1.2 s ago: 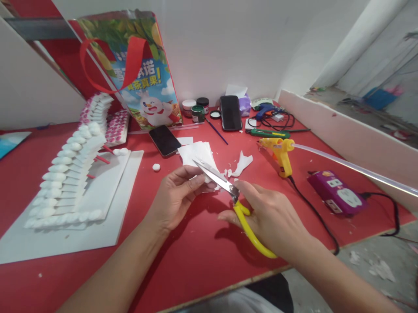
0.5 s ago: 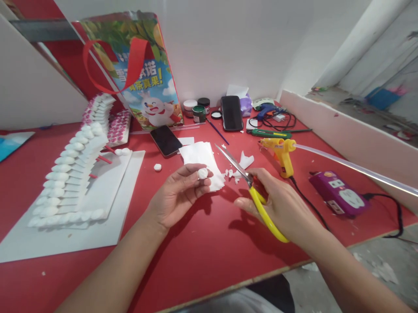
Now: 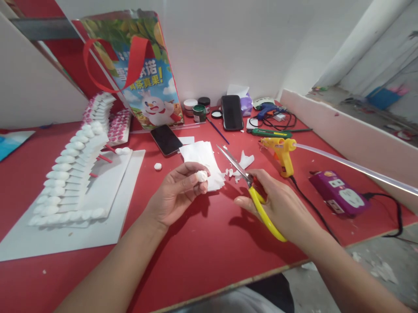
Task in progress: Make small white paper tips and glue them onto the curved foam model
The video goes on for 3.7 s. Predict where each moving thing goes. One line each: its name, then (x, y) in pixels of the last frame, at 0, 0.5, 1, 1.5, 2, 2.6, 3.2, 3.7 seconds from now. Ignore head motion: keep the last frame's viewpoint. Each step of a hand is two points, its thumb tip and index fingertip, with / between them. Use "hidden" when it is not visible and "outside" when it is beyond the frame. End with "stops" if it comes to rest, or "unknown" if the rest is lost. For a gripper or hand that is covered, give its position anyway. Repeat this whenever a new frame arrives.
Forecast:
scissors with yellow and red handles: (251, 183) (253, 178) (246, 163) stops
small white paper tip: (202, 176) (197, 175) (192, 165) (191, 164) (192, 163) (196, 168) stops
left hand: (203, 177)/(203, 169) (198, 173)/(199, 161) (191, 161)/(190, 160) (193, 162)/(190, 159) (194, 161)/(189, 152) (199, 172)/(198, 150) (198, 172)/(198, 154) (199, 174)/(198, 154)
right hand: (232, 196)/(246, 181) (239, 186)/(254, 179) (247, 168)/(254, 165) (216, 150)/(212, 153) (202, 154)/(204, 161) (196, 169)/(199, 167) (196, 166)/(202, 170) (193, 161)/(202, 174)

